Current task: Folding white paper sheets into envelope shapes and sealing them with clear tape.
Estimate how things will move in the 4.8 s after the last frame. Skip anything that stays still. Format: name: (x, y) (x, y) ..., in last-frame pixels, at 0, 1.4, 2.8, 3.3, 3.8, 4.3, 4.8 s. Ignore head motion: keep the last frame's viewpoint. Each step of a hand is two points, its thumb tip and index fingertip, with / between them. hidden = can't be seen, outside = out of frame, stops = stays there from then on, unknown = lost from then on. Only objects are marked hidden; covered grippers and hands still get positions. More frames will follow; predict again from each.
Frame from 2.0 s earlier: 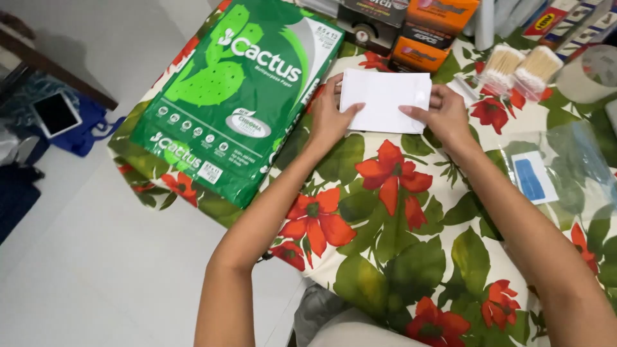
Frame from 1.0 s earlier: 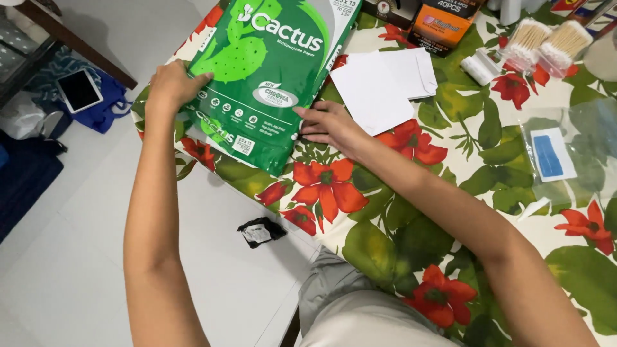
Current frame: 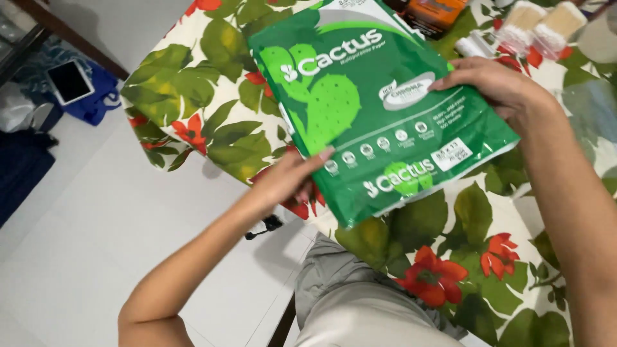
green Cactus paper pack: (371, 108) (371, 110) (374, 114) (376, 114) (372, 120) stops
left hand: (327, 154)/(304, 192) (428, 181)/(421, 183) (427, 181)/(423, 189) (431, 182)/(425, 187) (404, 214)/(418, 197) (410, 217)/(412, 207) (390, 207)/(421, 197)
right hand: (433, 90)/(448, 65) (418, 193)/(428, 195) (426, 194)/(423, 196) (434, 205)/(434, 206) (423, 197)/(432, 200) (425, 202)/(429, 204) (421, 209)/(420, 203)

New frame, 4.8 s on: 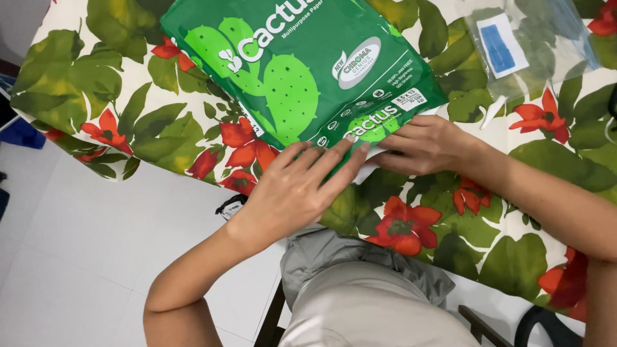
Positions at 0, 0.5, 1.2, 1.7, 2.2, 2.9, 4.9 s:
green Cactus paper pack: (304, 69) (302, 64) (303, 63) (302, 60) (302, 60) (302, 59) (317, 66)
white paper sheet: hidden (368, 162) (370, 166) (362, 158) (366, 166) (370, 152) outside
left hand: (331, 167)/(362, 148) (344, 168)/(360, 140) (352, 182)/(351, 144) (343, 173)/(346, 146) (344, 191)/(348, 165) (320, 168)/(324, 150) outside
right hand: (375, 161)/(374, 154) (373, 140)/(382, 144) (397, 167)/(393, 172) (371, 149)/(379, 146) (375, 157)/(385, 157) (367, 156)/(359, 147) outside

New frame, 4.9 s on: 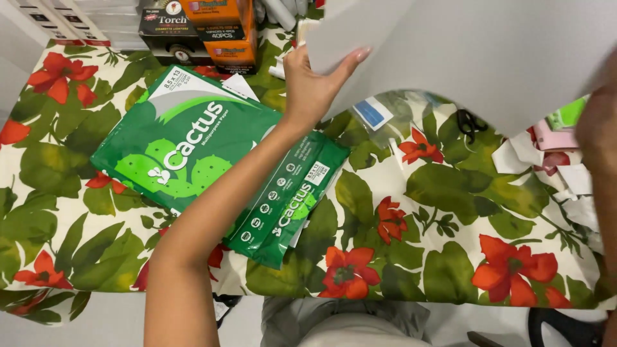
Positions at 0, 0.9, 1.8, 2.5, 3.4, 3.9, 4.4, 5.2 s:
green Cactus paper pack: (220, 164) (220, 164) (221, 164) (141, 172) (92, 153) stops
white paper sheet: (463, 53) (418, 117) (356, 114) (356, 114) (356, 114) (415, 113) (451, 82) (388, 145)
left hand: (363, 53)/(355, 49) (277, 113)/(276, 110) (193, 269)/(178, 239) (95, 250)/(104, 239) (80, 166)/(61, 156) (348, 83)/(319, 60) (355, 46)/(350, 35) (270, 113)/(258, 86)
right hand: outside/(600, 44) (471, 134)/(531, 85) (251, 142)/(271, 97) (128, 151)/(145, 129) (384, 110)/(389, 88) (488, 107)/(523, 85) (553, 61)/(557, 46) (564, 96)/(540, 67)

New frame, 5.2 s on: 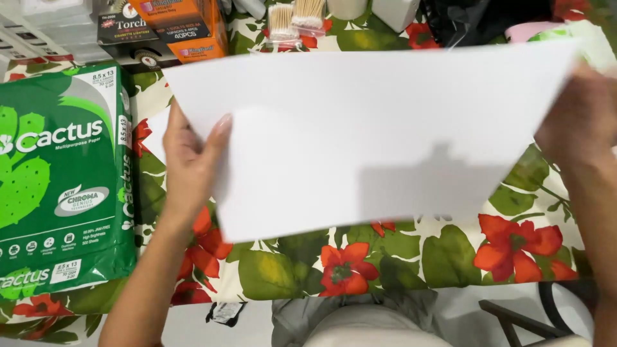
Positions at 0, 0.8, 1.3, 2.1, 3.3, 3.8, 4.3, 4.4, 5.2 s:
white paper sheet: (362, 140) (301, 214) (296, 211) (300, 207) (301, 216) (301, 216) (301, 216) (301, 216) (328, 200)
clear zip bag with label: hidden (462, 18) (489, 18) (487, 59) stops
left hand: (227, 122)/(211, 93) (215, 185)/(197, 164) (217, 180)/(196, 161) (217, 178)/(196, 160) unknown
right hand: (550, 64)/(522, 32) (508, 1)/outside (527, 2)/(513, 14) (393, 102)/(387, 102) unknown

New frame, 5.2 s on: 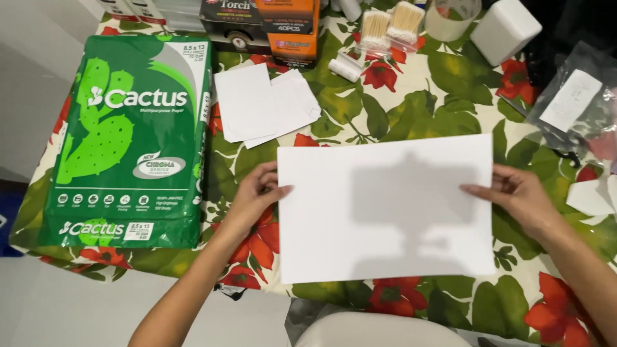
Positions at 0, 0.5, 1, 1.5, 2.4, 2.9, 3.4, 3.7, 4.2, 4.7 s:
white paper sheet: (386, 209) (413, 169) (418, 163) (456, 150) (464, 208) (455, 205) (439, 177) (433, 167) (443, 165) (443, 166)
white paper sheet: hidden (413, 169) (411, 163) (268, 108) (184, 134) stops
left hand: (291, 188)/(285, 168) (329, 137)/(323, 123) (319, 130)/(320, 123) (183, 109)/(169, 89) (413, 205)/(396, 159) (414, 216)/(422, 168) (375, 167)/(381, 115) (391, 147)/(399, 115) (435, 179)/(418, 135) (428, 174)/(412, 128)
right hand: (468, 190)/(493, 200) (491, 152)/(496, 142) (517, 144)/(528, 152) (537, 144)/(544, 142) (564, 296)/(535, 253) (541, 262)/(523, 245) (455, 155)/(453, 160) (447, 144)/(452, 148) (445, 136)/(453, 139) (442, 133)/(450, 134)

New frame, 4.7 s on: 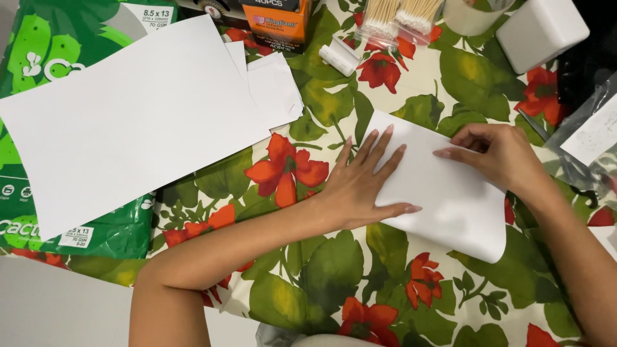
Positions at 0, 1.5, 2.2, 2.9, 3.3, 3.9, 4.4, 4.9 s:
white paper sheet: (436, 185) (437, 182) (457, 165) (531, 135) (527, 267) (518, 226) (510, 240) (511, 241)
left hand: (413, 207)/(403, 145) (412, 213)/(397, 148) (420, 158)/(406, 92) (459, 86)/(533, 67) (504, 194)/(554, 170) (498, 178)/(538, 148) (494, 177)/(532, 153) (494, 180)/(530, 154)
right hand: (439, 155)/(448, 156) (431, 147)/(442, 133) (442, 109)/(451, 94) (572, 110)/(615, 67) (570, 179)/outside (564, 158)/(589, 116) (562, 162)/(585, 135) (563, 165)/(584, 142)

